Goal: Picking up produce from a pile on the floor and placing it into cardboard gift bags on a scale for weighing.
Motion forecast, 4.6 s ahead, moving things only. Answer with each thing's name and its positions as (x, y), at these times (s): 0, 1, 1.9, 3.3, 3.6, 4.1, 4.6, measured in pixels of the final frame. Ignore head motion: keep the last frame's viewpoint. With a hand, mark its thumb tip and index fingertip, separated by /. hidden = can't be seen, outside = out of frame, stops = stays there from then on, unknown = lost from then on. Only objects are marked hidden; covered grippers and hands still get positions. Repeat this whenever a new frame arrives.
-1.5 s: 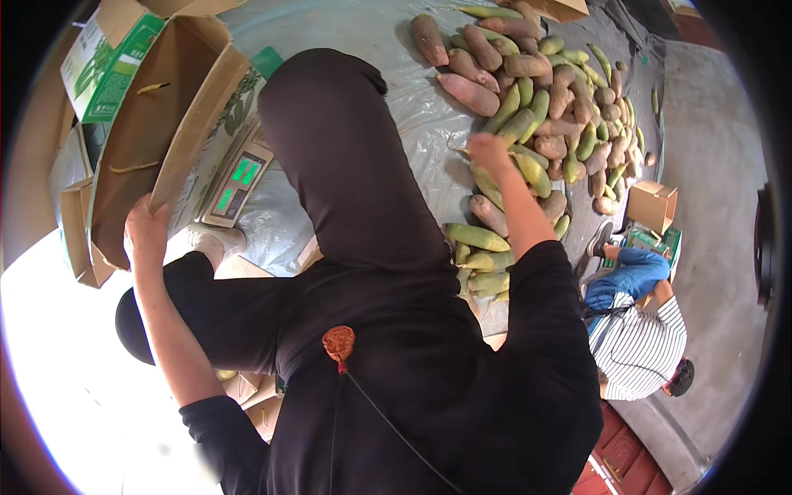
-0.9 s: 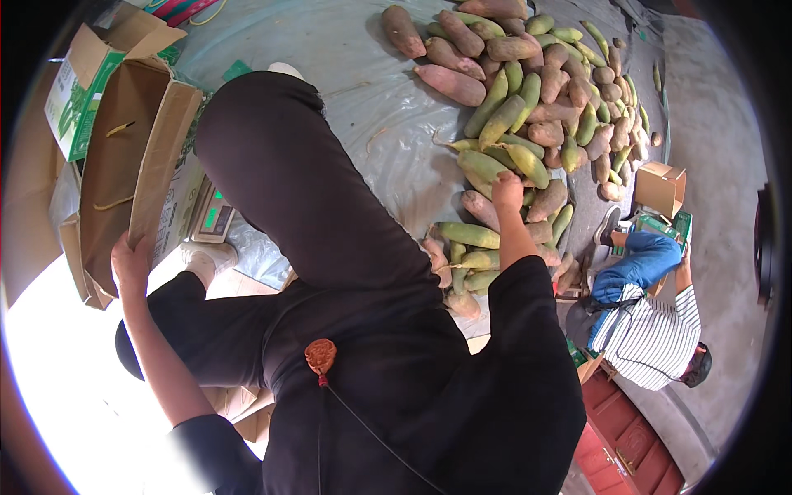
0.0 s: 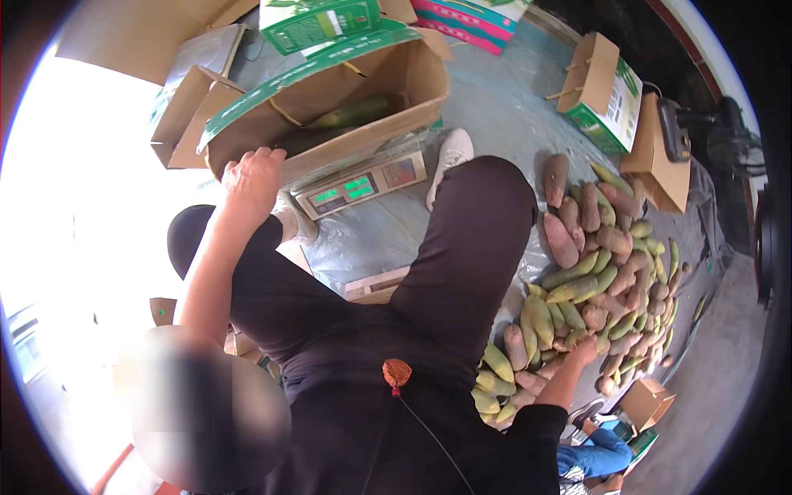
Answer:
yellow-green radish with long stem: (600, 344) (436, 98) (352, 115) stops
tapered green radish: (541, 319) (541, 319) (541, 319) (547, 300) (568, 278) (530, 98) (382, 109)
left hand: (276, 181)/(280, 151) (300, 240)/(284, 212) (290, 227)/(288, 197) (291, 230)/(289, 205) (299, 229)/(292, 206) stops
right hand: (597, 335)/(586, 336) outside/(471, 28) (567, 229)/(567, 221) (536, 313)/(548, 300) (573, 282)/(595, 273) (603, 131)/(618, 96) (495, 117)/(508, 96)

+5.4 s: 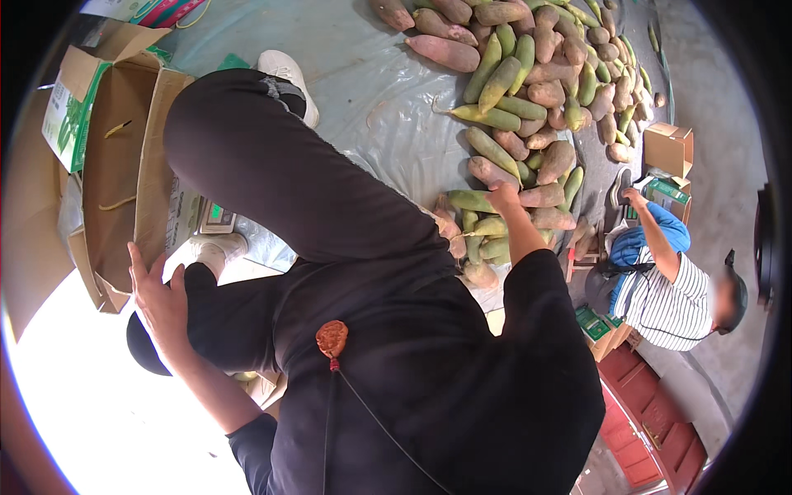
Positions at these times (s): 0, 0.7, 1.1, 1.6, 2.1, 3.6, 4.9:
thick green radish: (473, 200) (471, 206) (451, 155) (196, 14) (87, 239) hidden (134, 214)
plump green radish: hidden hidden hidden hidden hidden (487, 227) (188, 5)
left hand: (174, 270)/(160, 254) (178, 272)/(162, 254) (185, 268)/(169, 254) (189, 264)/(174, 254) (192, 263)/(176, 251) (171, 270)/(157, 257) (188, 264)/(172, 251)
right hand: (485, 195)/(489, 189) (469, 201)/(466, 194) (451, 167)/(462, 143) (300, 11)/outside (106, 218)/(73, 212) (470, 230)/(471, 227) unknown

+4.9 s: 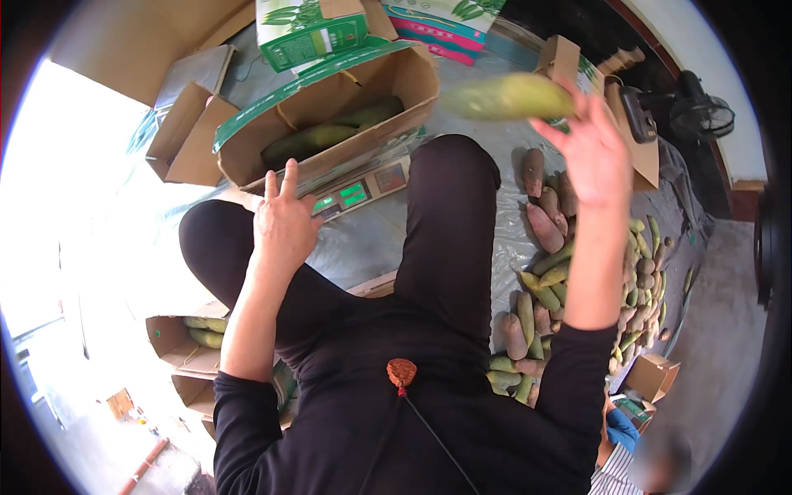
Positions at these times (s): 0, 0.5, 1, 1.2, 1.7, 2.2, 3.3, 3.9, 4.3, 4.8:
plump green radish: (507, 98) (341, 110) stops
long slender green radish: hidden hidden (477, 360) (477, 360) (477, 360) (469, 362) (482, 337) (559, 181) (430, 56) (360, 116)
left hand: (313, 223)/(310, 202) (305, 220)/(305, 196) (298, 221)/(301, 195) (291, 215)/(294, 190) (301, 210)/(303, 187) (293, 216)/(294, 192) (301, 217)/(303, 192) (308, 218)/(307, 194) (312, 218)/(310, 195) (313, 214)/(308, 188)
right hand: (602, 98)/(577, 100) (493, 123)/(489, 108) (491, 318)/(490, 318) (481, 335)/(479, 337) (488, 350)/(490, 352) (464, 354)/(483, 350) (475, 341)/(485, 336) (568, 192)/(588, 176) (452, 64)/(474, 33) (519, 178)/(518, 182)

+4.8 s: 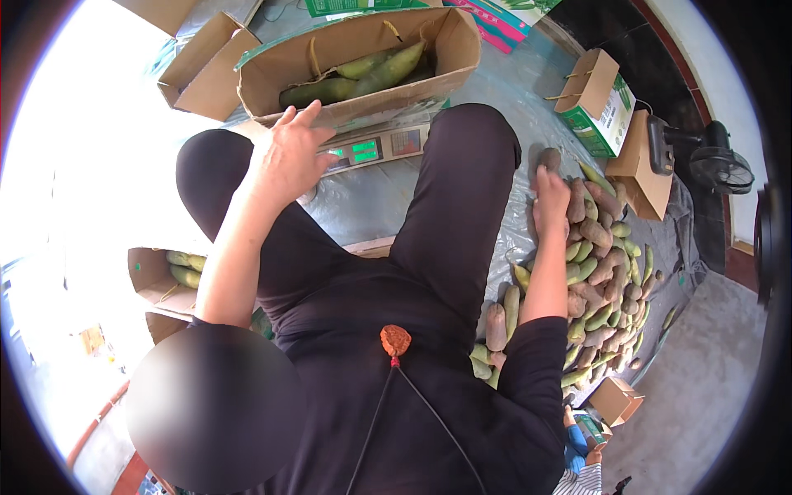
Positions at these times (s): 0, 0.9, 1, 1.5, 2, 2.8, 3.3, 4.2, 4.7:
green cardboard gift box with rope handles: (356, 74) (356, 74) (356, 74) (356, 74) (354, 63) (233, 78) (181, 182) (195, 194) (195, 194)
left hand: (326, 159)/(327, 131) (267, 118)/(269, 100) (257, 113)/(255, 98) (243, 97)/(228, 112) (253, 103)/(237, 117) (166, 150)/(168, 162) (121, 224)/(124, 223) (180, 195)/(178, 193) (210, 153)/(211, 153)
right hand: (538, 172)/(535, 176) (488, 246)/(491, 240) (493, 234)/(494, 228) (510, 132)/(507, 129) (462, 47)/(485, 56) (335, 24)/(362, 27) (222, 166)/(230, 157) (499, 112)/(504, 115) (458, 229)/(458, 234)

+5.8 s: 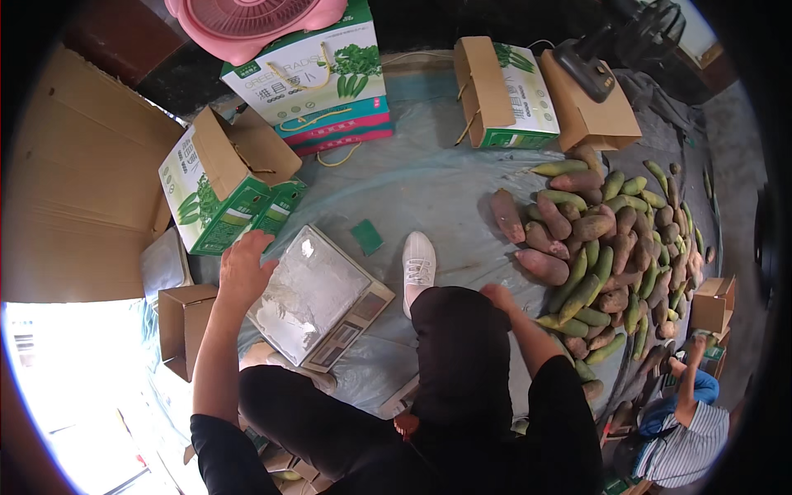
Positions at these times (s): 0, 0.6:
left hand: (271, 261)/(269, 236) (243, 209)/(247, 173)
right hand: (480, 298)/(482, 294) (478, 203)/(479, 198)

